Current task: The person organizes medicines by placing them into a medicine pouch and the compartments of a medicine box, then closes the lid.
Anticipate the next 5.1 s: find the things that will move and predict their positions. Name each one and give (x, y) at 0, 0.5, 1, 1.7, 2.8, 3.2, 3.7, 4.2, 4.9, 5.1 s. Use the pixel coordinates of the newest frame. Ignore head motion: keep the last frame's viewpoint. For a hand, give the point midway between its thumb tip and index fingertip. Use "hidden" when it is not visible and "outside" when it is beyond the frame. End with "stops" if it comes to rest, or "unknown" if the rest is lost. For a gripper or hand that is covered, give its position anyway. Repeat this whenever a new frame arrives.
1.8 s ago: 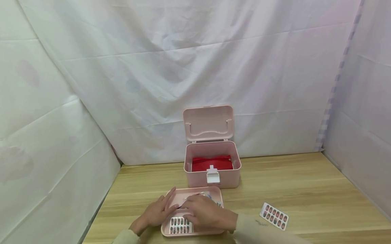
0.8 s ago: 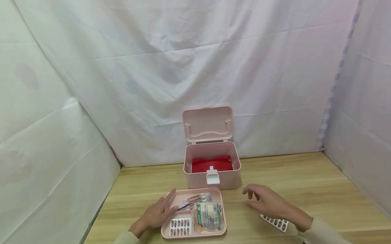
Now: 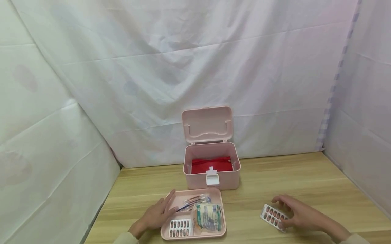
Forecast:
capsule blister pack: (274, 218) (274, 218) (275, 217) (274, 212) (257, 204) (244, 203) (220, 209) (199, 216) (180, 226) (179, 226)
right hand: (276, 215) (277, 218) (278, 219) (276, 214) (259, 203) (246, 202) (221, 208) (198, 215) (176, 225) (174, 226)

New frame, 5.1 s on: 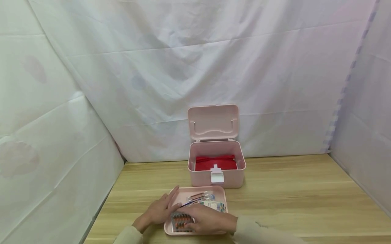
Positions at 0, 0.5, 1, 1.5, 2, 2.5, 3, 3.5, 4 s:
left hand: (179, 197) (180, 197) (179, 197) (179, 196) (179, 196) (178, 196) (172, 197) (171, 199) unknown
right hand: (178, 222) (177, 224) (177, 225) (177, 222) (178, 223) (185, 213) (223, 196) (224, 198) unknown

